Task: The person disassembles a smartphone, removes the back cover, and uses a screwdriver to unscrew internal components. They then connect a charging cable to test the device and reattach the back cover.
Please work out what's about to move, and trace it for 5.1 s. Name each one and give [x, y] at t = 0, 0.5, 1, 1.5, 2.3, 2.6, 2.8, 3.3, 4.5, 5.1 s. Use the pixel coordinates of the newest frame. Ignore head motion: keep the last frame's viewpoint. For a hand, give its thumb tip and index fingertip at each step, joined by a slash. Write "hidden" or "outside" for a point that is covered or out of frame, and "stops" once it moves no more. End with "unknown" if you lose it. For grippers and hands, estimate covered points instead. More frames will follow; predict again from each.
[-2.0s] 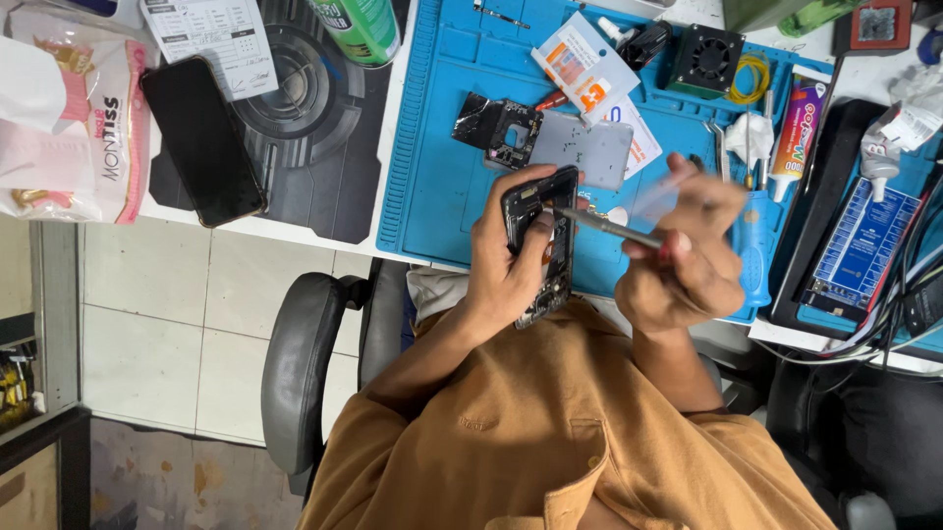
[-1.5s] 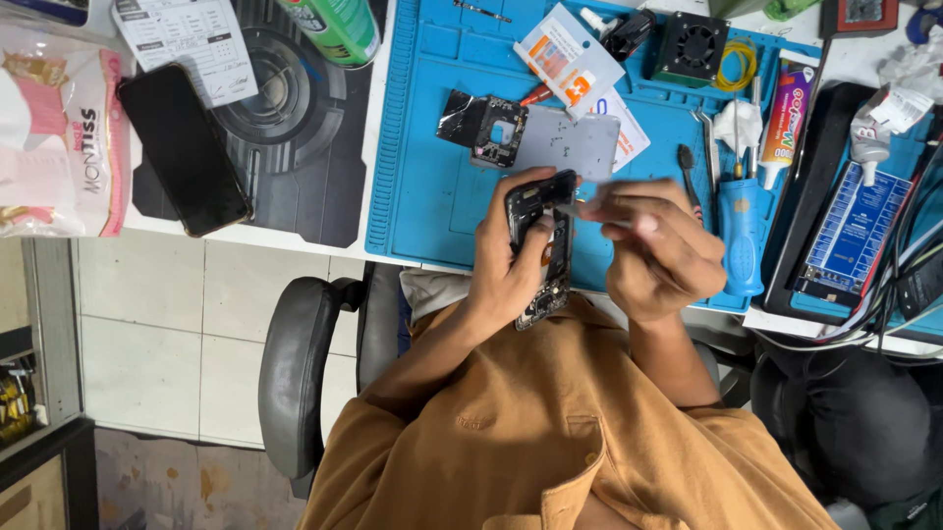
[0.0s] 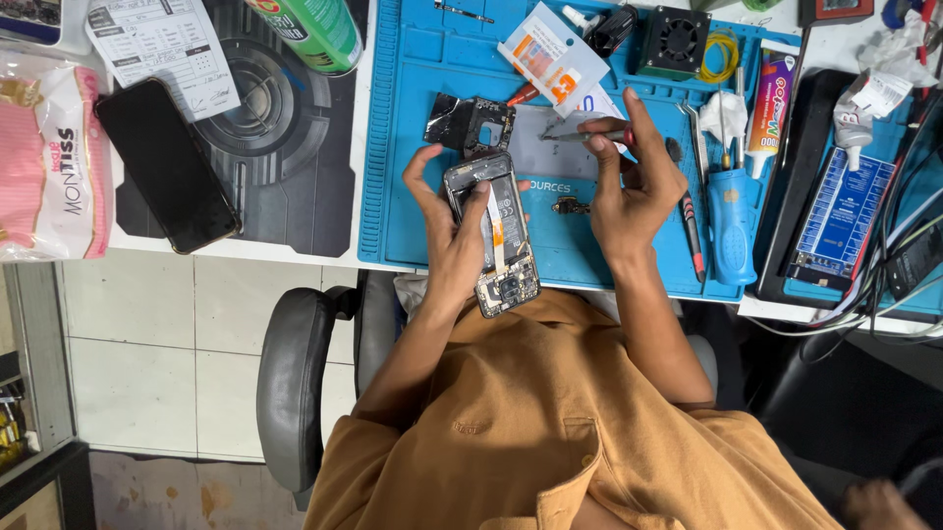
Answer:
opened smartphone with exposed battery: [494, 236] [509, 234] [516, 228] [528, 241] [528, 243] [529, 243] [529, 243] [540, 248] [548, 251] [557, 253]
silver screwdriver with red cap: [589, 135] [613, 164] [621, 168] [626, 171] [579, 181] [580, 184] [588, 193] [559, 224] [587, 210] [640, 182]
left hand: [484, 182]/[446, 148] [524, 182]/[523, 164] [515, 177]/[520, 176] [484, 179]/[503, 176] [478, 170]/[497, 174] [479, 176]/[496, 181] [482, 174]/[503, 184] [501, 185]/[519, 191] [523, 185]/[530, 189] [552, 195]/[552, 194]
right hand: [595, 132]/[629, 87] [636, 160]/[687, 113] [644, 164]/[697, 117] [650, 174]/[708, 134] [600, 183]/[650, 134] [601, 185]/[650, 139] [598, 194]/[653, 147] [581, 222]/[594, 205] [596, 213]/[621, 187] [668, 181]/[722, 131]

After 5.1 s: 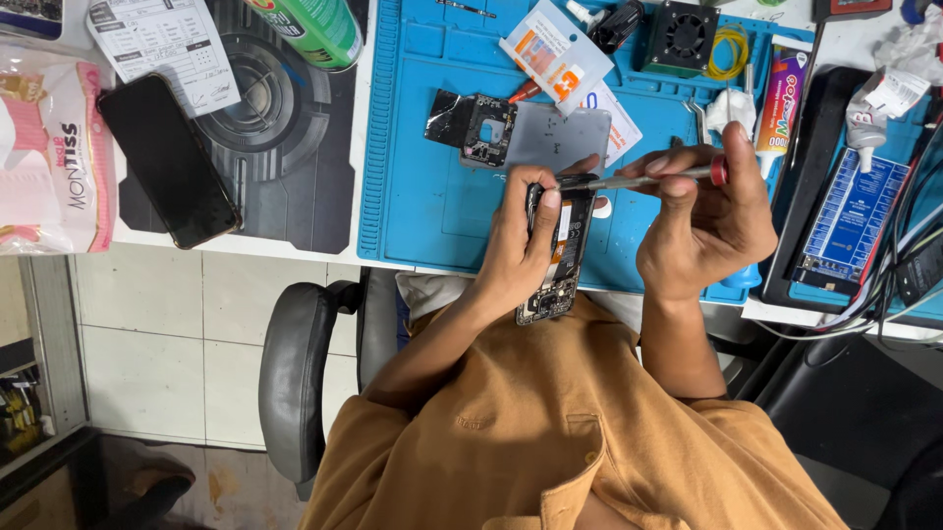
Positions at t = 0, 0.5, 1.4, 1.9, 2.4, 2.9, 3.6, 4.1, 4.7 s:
opened smartphone with exposed battery: [560, 250] [563, 251] [555, 248] [558, 248] [547, 250] [540, 262] [533, 254] [534, 251] [526, 242]
silver screwdriver with red cap: [645, 180] [645, 184] [680, 192] [671, 192] [644, 185] [607, 179] [600, 173] [599, 176] [640, 111]
left hand: [555, 191]/[555, 190] [561, 197]/[561, 199] [557, 187]/[545, 175] [565, 196]/[552, 180] [548, 193]/[548, 166] [536, 199]/[533, 170] [529, 198]/[520, 167] [533, 195]/[525, 164] [518, 192]/[510, 158]
right hand: [675, 178]/[732, 128] [670, 178]/[724, 129] [707, 195]/[765, 165] [684, 190]/[735, 170] [649, 193]/[687, 163] [604, 183]/[635, 152] [597, 178]/[628, 141] [599, 175]/[625, 157] [655, 100]/[687, 72]

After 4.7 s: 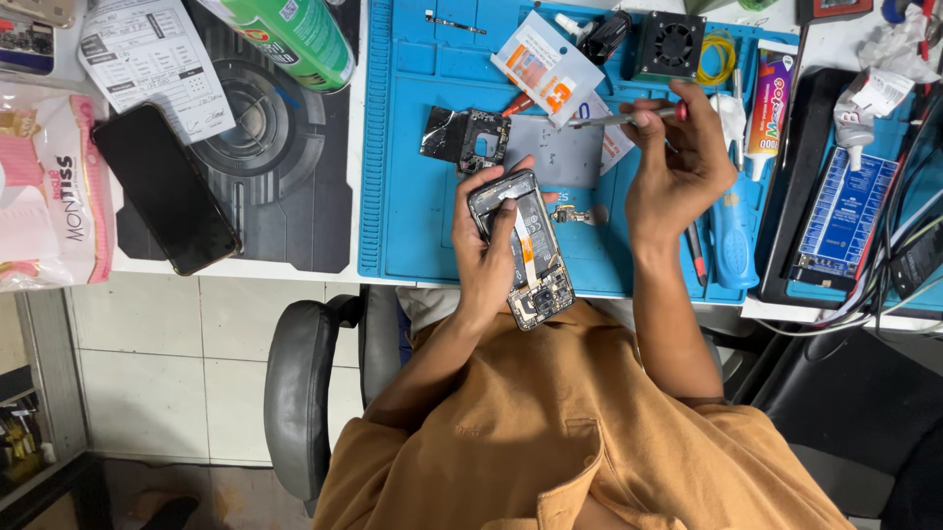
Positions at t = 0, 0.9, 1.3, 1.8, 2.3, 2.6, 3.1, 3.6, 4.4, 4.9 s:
opened smartphone with exposed battery: [523, 250] [525, 243] [533, 230] [543, 226] [547, 225] [548, 231] [549, 231] [550, 231] [552, 233] [559, 236]
silver screwdriver with red cap: [629, 118] [643, 140] [641, 168] [647, 166] [653, 164] [646, 164] [643, 164] [640, 167] [619, 170] [625, 166]
left hand: [513, 201]/[504, 169] [527, 188]/[535, 168] [552, 179]/[555, 169] [557, 176]/[559, 166] [550, 173]/[554, 171] [543, 174]/[548, 176] [544, 175]/[550, 176] [543, 172]/[549, 174] [562, 182]/[562, 182] [568, 190]/[568, 188]
right hand: [643, 107]/[673, 79] [660, 131]/[703, 98] [660, 162]/[707, 128] [663, 160]/[714, 125] [669, 163]/[724, 132] [650, 160]/[721, 128] [645, 162]/[713, 129] [644, 167]/[709, 133] [607, 172]/[637, 148] [621, 170]/[656, 139]

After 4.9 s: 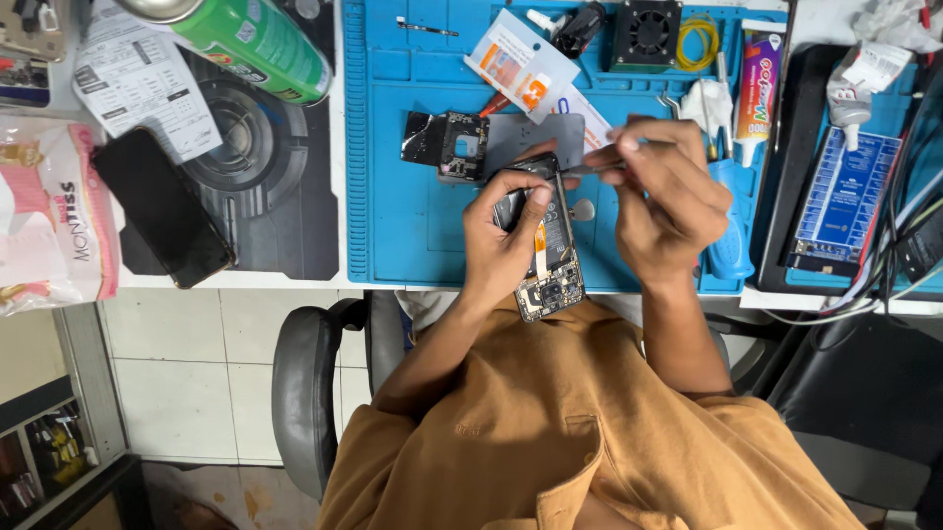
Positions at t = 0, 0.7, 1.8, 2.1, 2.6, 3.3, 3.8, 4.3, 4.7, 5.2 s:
opened smartphone with exposed battery: [542, 237] [538, 235] [550, 221] [564, 214] [635, 204] [639, 177] [638, 179] [613, 194] stops
silver screwdriver with red cap: [597, 166] [588, 157] [637, 199] [624, 213] [701, 239] [678, 242] [661, 250] [641, 257] stops
black motherboard cover plate: [445, 143] [445, 143] [445, 143] [445, 143] [426, 143] [436, 150] [400, 149] [498, 222] [502, 219] [510, 221]
white and orange plastic packet: [520, 65] [520, 65] [520, 65] [520, 65] [494, 94] [499, 119] stops
left hand: [549, 190]/[549, 188] [533, 178]/[537, 178] [504, 154]/[513, 151] [511, 146]/[518, 142] [523, 165]/[531, 156] [446, 189]/[439, 123] [405, 161]/[379, 128] [558, 250]/[547, 235] [559, 241]/[546, 231] [572, 253]/[566, 230]
right hand: [595, 170]/[625, 137] [588, 159]/[610, 128] [604, 191]/[607, 157] [594, 223]/[591, 177] [673, 212]/[675, 196] [651, 216]/[671, 192] [656, 212]/[669, 181] [622, 229]/[645, 182] [582, 247]/[637, 160] [582, 253]/[640, 151]

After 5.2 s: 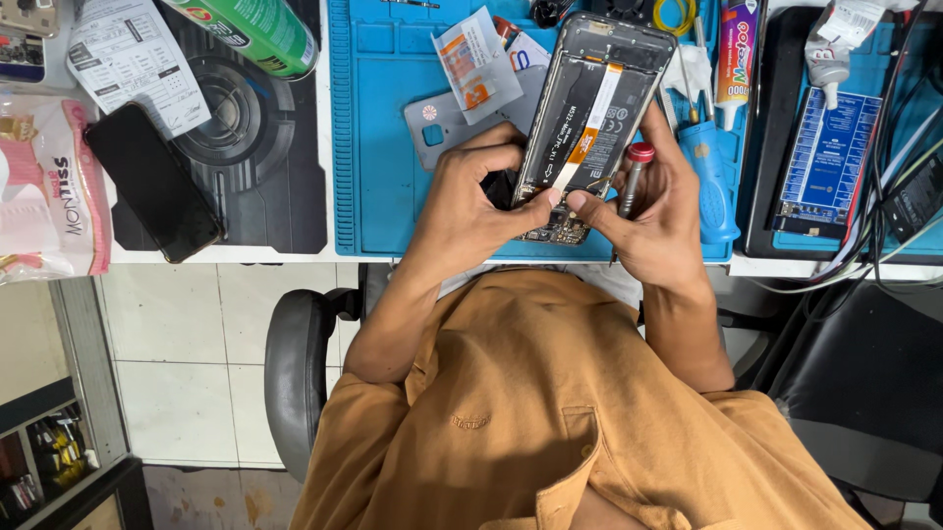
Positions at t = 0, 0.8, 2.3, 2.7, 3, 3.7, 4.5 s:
opened smartphone with exposed battery: [594, 130] [604, 137] [634, 139] [624, 150] [656, 171] [763, 249] [838, 217]
silver screwdriver with red cap: [628, 194] [630, 204] [657, 215] [648, 224] [675, 248] [763, 348] hidden
black motherboard cover plate: [500, 185] [511, 202] [504, 188] stops
white charging cable: [796, 290] [796, 290] [796, 290] [796, 290] [796, 290] [796, 290] [844, 268]
left hand: [555, 198]/[548, 174] [564, 207]/[542, 189] [415, 162]/[377, 130] [187, 160]/[59, 189] [230, 138]/[70, 172] [700, 307]/[765, 170] [812, 130]/[941, 190]
right hand: [566, 199]/[617, 89] [575, 205]/[632, 94] [610, 200]/[656, 117] [602, 209]/[646, 123] [626, 232]/[682, 144] [774, 346]/[786, 277] [771, 282]/[785, 279]

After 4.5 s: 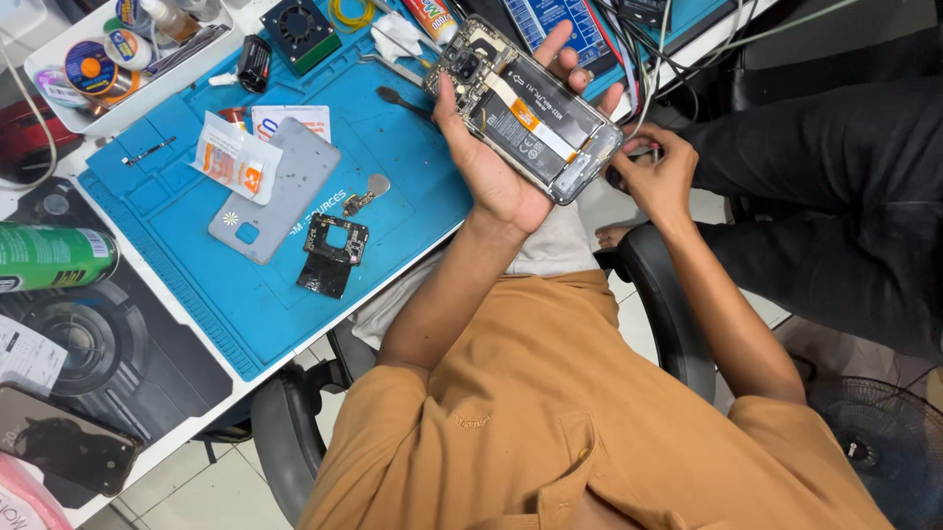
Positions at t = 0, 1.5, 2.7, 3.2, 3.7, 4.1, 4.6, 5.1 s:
opened smartphone with exposed battery: [525, 112] [461, 105] [330, 128] [276, 113] [270, 92] [266, 87] [311, 57] [306, 51]
silver screwdriver with red cap: hidden hidden [541, 220] [613, 275] [547, 221] [509, 191] [474, 162] [465, 164]
white charging cable: [656, 96] [671, 266] [563, 257] [500, 228] [500, 228] [551, 174] [552, 158] [541, 157]
left hand: [436, 74]/[570, 29] [511, 163]/[454, 30] [386, 173]/[320, 46] [198, 142]/[279, 26] [167, 134]/[275, 3] [203, 128]/[273, 35] [260, 97]/[309, 2] [255, 93]/outside
right hand: [615, 153]/[624, 141] [561, 204]/[589, 221] [473, 229]/[508, 188] [558, 445]/[624, 420] [458, 436]/[488, 411] [405, 186]/[417, 160] [412, 160]/[423, 144] [403, 157]/[413, 140]

